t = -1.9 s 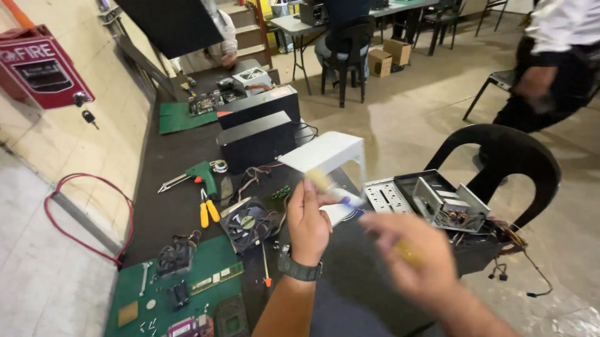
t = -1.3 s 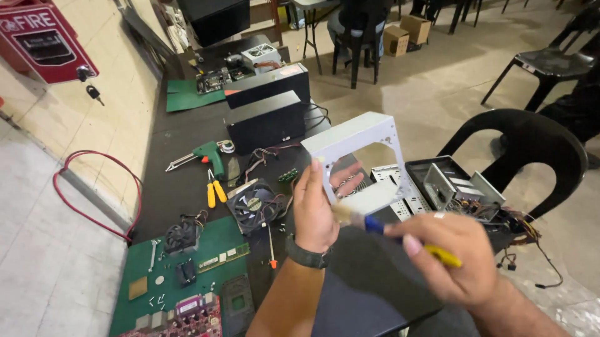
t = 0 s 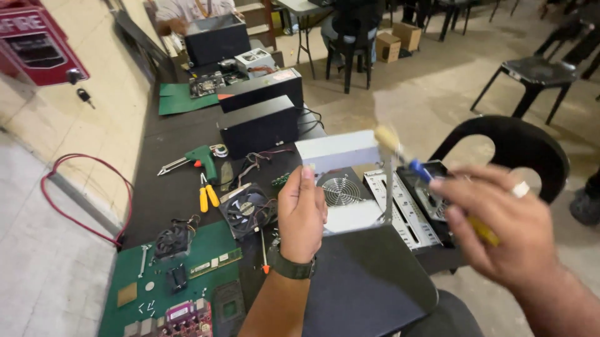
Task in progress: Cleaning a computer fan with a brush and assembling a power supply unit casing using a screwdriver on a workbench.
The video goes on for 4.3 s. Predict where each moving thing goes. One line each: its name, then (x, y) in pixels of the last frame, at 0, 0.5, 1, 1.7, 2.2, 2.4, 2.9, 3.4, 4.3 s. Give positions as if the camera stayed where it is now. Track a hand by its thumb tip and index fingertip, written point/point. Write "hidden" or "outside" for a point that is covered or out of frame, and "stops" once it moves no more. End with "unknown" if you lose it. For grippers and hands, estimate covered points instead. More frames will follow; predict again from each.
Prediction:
grey metal power supply cover: (345, 178) (325, 164) (336, 170) (329, 162) (335, 161) (313, 147) (240, 186) (241, 166) (253, 174)
blue and yellow paintbrush: (429, 180) (482, 181) (469, 141) (416, 199) (429, 203) (456, 173) (377, 225) (379, 221) (367, 227)
left hand: (307, 170)/(317, 191) (337, 201)/(339, 204) (343, 208)/(349, 210) (343, 199)/(345, 195) (336, 193)/(339, 194) (286, 174)/(300, 176) (214, 180)/(242, 192) (209, 177)/(244, 193) (220, 181)/(246, 196)
right hand: (447, 208)/(438, 187) (521, 184)/(492, 176) (486, 142)/(467, 138) (455, 201)/(419, 196) (467, 211)/(437, 204) (481, 183)/(465, 173) (397, 239)/(385, 224) (414, 253)/(402, 227) (392, 228)/(378, 226)

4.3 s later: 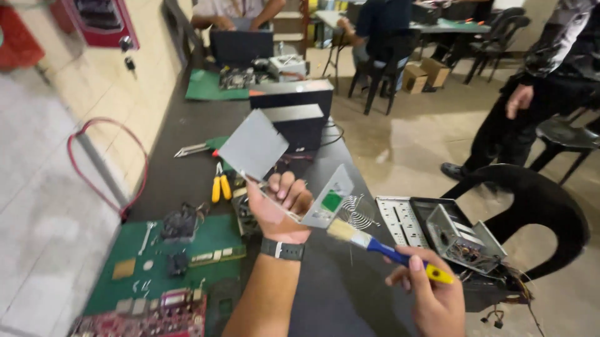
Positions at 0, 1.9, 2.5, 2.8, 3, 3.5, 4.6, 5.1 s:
grey metal power supply cover: (281, 173) (312, 236) (319, 239) (319, 239) (319, 239) (319, 239) (332, 237) (315, 259)
blue and yellow paintbrush: (386, 251) (412, 272) (403, 268) (408, 267) (404, 265) (393, 267) (419, 275) (442, 208)
orange and black screwdriver: hidden hidden (270, 273) (267, 268) (259, 271) (214, 259) (219, 217) (219, 217)
left hand: (249, 173)/(274, 193) (288, 242)/(289, 258) (265, 268)/(263, 276) (277, 285)/(258, 274) (267, 291)/(256, 279) (229, 274)/(216, 272) (341, 259)/(316, 201) (311, 298)/(290, 257)
right hand: (413, 258)/(398, 252) (424, 281)/(400, 271) (431, 284)/(411, 278) (430, 287)/(411, 276) (429, 289)/(410, 278) (418, 278)/(398, 284) (446, 291)/(425, 291) (420, 233)/(410, 226)

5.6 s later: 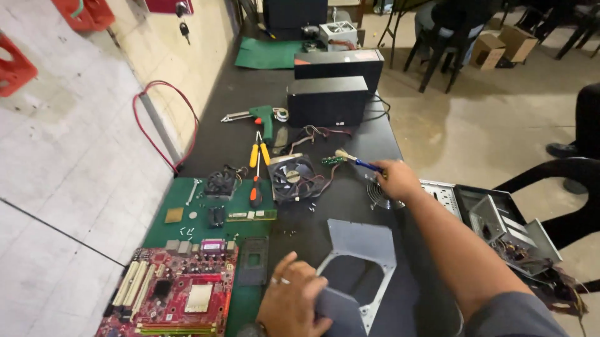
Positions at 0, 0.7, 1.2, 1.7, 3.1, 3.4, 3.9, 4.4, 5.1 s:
grey metal power supply cover: (356, 276) (348, 280) (340, 273) (334, 275) (332, 266) (332, 267) (339, 265) stops
blue and yellow paintbrush: (363, 164) (358, 181) stops
round wire fan grille: (382, 193) (382, 199) (402, 218) (351, 280) (341, 267) (339, 268) (343, 271) (344, 267) (344, 264)
left hand: (328, 316)/(322, 278) (318, 275)/(315, 279) (320, 286)/(306, 288) (314, 280)/(297, 270) (325, 300)/(315, 244) (325, 301)/(315, 248) (328, 298)/(322, 252) (330, 299)/(322, 248) (329, 295)/(321, 247)
right hand: (377, 173)/(370, 163) (373, 208)/(395, 183) (398, 222)/(408, 206) (358, 327)/(350, 242) (341, 313)/(342, 239) (339, 315)/(343, 241) (340, 314)/(356, 264) (343, 306)/(352, 260) (347, 297)/(357, 257)

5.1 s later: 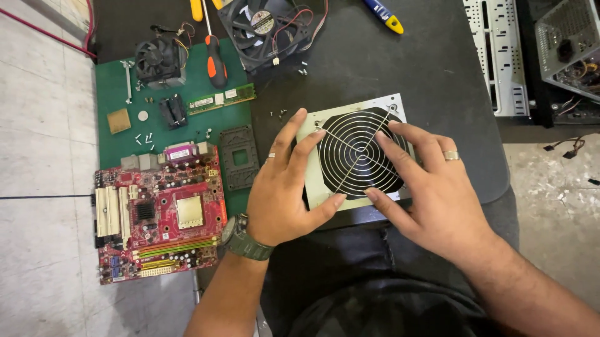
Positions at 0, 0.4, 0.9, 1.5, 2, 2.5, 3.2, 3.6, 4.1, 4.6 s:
grey metal power supply cover: (355, 152) (355, 154) (383, 158) (383, 168) (383, 168) (383, 168) (371, 156) (362, 158) (355, 160) (365, 151)
round wire fan grille: (362, 153) (366, 152) (370, 150) (365, 151) (361, 140) (365, 154) (365, 157) (365, 158) (368, 153) (368, 153)
left hand: (344, 194)/(324, 132) (349, 196)/(325, 130) (381, 198)/(350, 117) (369, 200)/(383, 173) (331, 128)/(347, 103) (368, 167)/(360, 119) (364, 194)/(370, 148) (364, 195)/(370, 150) (307, 178)/(285, 128) (289, 213)/(297, 236)
right hand: (368, 192)/(380, 136) (371, 200)/(392, 126) (465, 154)/(474, 127) (464, 154)/(458, 141) (453, 154)/(448, 147) (451, 158)/(444, 151) (445, 159)/(437, 154) (442, 158)/(434, 154) (424, 207)/(419, 144) (470, 168)/(487, 198)

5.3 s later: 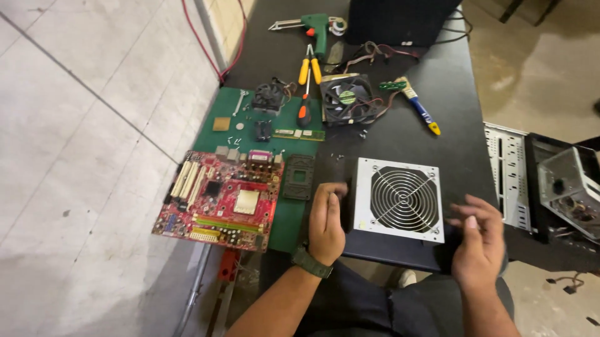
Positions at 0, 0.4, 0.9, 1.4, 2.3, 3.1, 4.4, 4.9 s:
grey metal power supply cover: (398, 199) (398, 199) (398, 199) (398, 199) (398, 199) (420, 177) (415, 206) (417, 205)
round wire fan grille: (404, 199) (404, 199) (404, 199) (404, 199) (404, 199) (423, 177) (421, 204) (420, 205)
large black cooling fan: (347, 99) (347, 99) (357, 100) (329, 64) (547, 226) (409, 252) (417, 209) (420, 208)
left hand: (333, 195)/(344, 191) (336, 196)/(336, 220) (355, 137)/(367, 88) (324, 86)/(331, 63) (427, 226)/(414, 156) (422, 230)/(446, 131) (417, 248)/(438, 170) (417, 249)/(432, 165)
right hand: (472, 220)/(465, 218) (487, 226)/(484, 253) (495, 220)/(485, 244) (500, 224)/(490, 246) (566, 253)/(584, 230) (447, 259)/(426, 238) (443, 226)/(427, 198) (439, 229)/(425, 203)

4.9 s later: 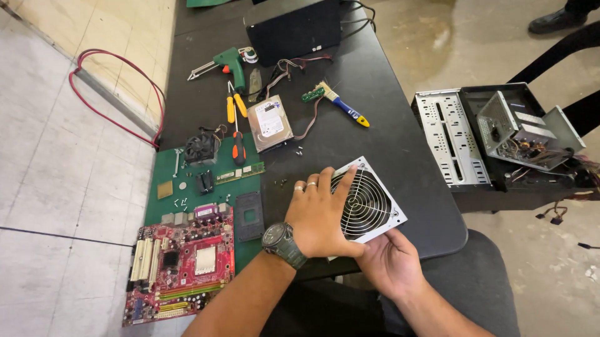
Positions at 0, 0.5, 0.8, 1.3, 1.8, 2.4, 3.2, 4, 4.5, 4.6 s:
grey metal power supply cover: (361, 203) (369, 213) (375, 207) (373, 206) (371, 208) (366, 209) stops
round wire fan grille: (359, 204) (366, 206) (375, 199) (371, 198) (369, 200) (362, 200) stops
large black cooling fan: (362, 206) (367, 207) (374, 201) (369, 200) (367, 202) stops
left hand: (368, 249)/(353, 165) (359, 205)/(333, 184) (332, 188)/(340, 191) (323, 184)/(345, 184) (332, 185)/(347, 184) (339, 197)/(346, 185) (342, 199)/(348, 185) stops
right hand: (383, 222)/(362, 201) (401, 206)/(377, 198) (397, 186)/(388, 191) (386, 176)/(393, 184) (389, 173)/(396, 186) (365, 205)/(365, 175) (354, 218)/(353, 198) stops

